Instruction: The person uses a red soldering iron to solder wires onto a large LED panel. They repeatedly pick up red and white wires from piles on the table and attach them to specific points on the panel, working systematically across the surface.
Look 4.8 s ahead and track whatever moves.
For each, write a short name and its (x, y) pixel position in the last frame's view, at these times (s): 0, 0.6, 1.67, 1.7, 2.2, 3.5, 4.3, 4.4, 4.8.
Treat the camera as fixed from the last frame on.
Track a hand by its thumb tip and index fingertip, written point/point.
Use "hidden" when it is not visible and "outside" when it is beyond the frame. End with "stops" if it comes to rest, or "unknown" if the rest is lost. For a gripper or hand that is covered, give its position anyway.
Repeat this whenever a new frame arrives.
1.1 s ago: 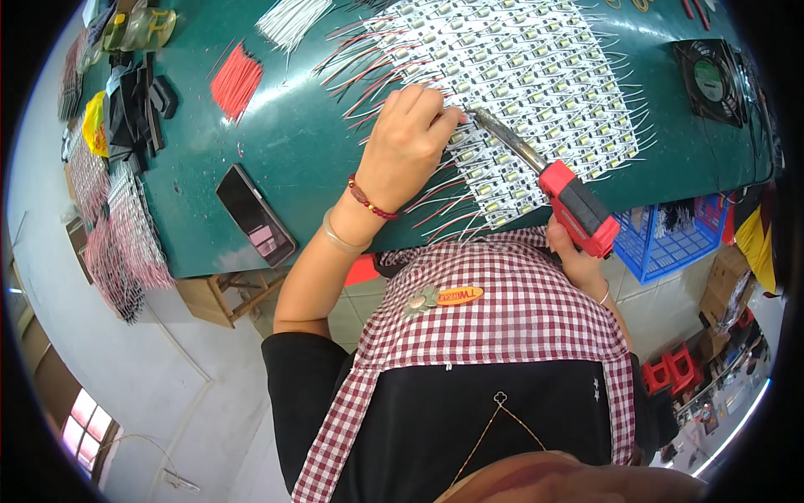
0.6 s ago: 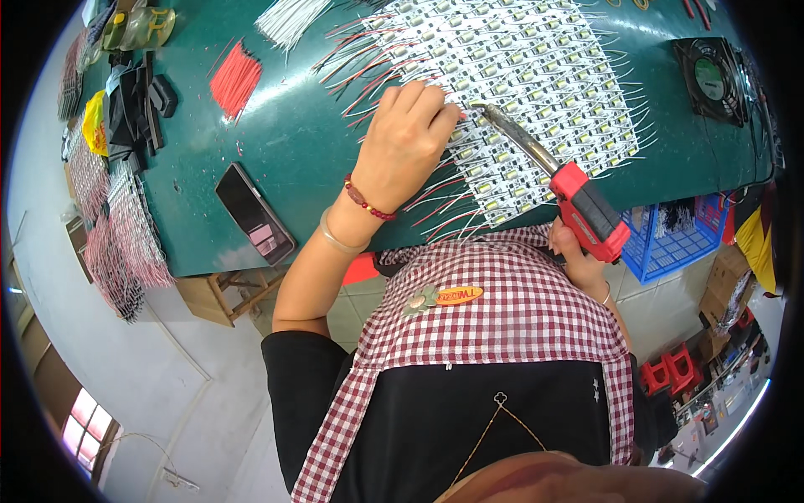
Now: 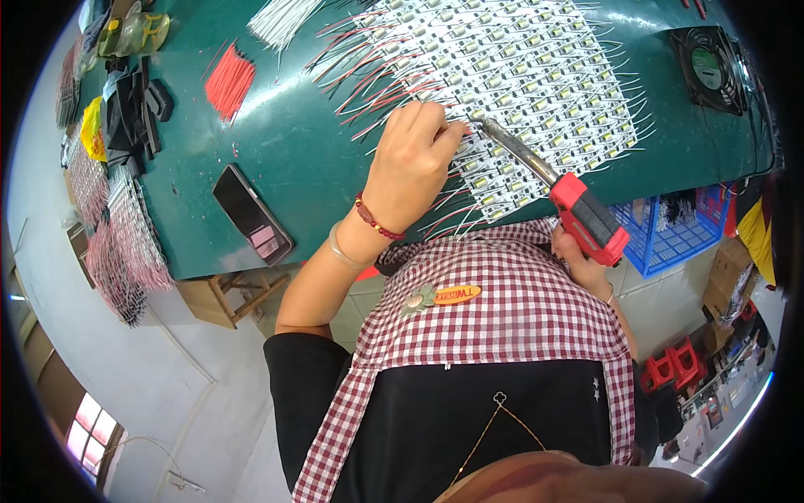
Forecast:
red soldering iron: (569, 192) (569, 196) (580, 208) (579, 209) (575, 212) (585, 220) (581, 228) (577, 227) (585, 227)
left hand: (446, 137)/(465, 127) (448, 137)/(462, 127) (451, 154)/(477, 144) (451, 154)/(476, 144) (453, 154)/(473, 142) (463, 165)/(482, 153) (468, 169)/(482, 158) stops
right hand: (551, 240)/(551, 230) (549, 242)/(552, 228) (559, 251)/(558, 244) (557, 252)/(557, 244) (553, 253)/(556, 241) (565, 260)/(564, 248) (559, 269)/(562, 254) stops

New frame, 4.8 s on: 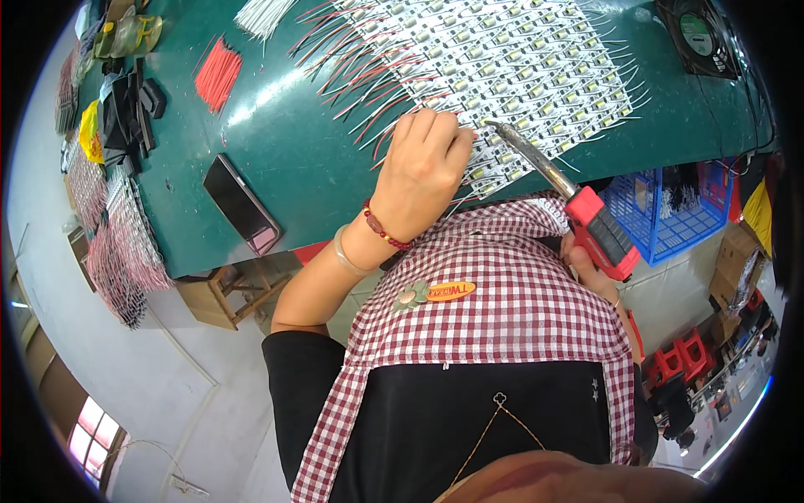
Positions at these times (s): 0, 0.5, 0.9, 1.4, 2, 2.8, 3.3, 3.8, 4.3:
red soldering iron: (584, 207) (589, 215) (579, 218) (582, 219) (578, 219) (580, 221) (582, 221) (581, 221) (641, 209)
left hand: (460, 146)/(469, 135) (461, 162)/(484, 148) (458, 162)/(482, 148) (461, 160)/(481, 148) (456, 161)/(478, 148) (452, 158)/(475, 149) (457, 162)/(474, 149) (454, 159)/(477, 147) (450, 163)/(472, 151)
right hand: (562, 253)/(562, 239) (570, 258)/(565, 253) (563, 262)/(564, 253) (563, 265)/(564, 252) (561, 265)/(561, 250) (561, 265)/(562, 251) (561, 265)/(562, 250) (561, 264)/(562, 248) (624, 252)/(615, 211)

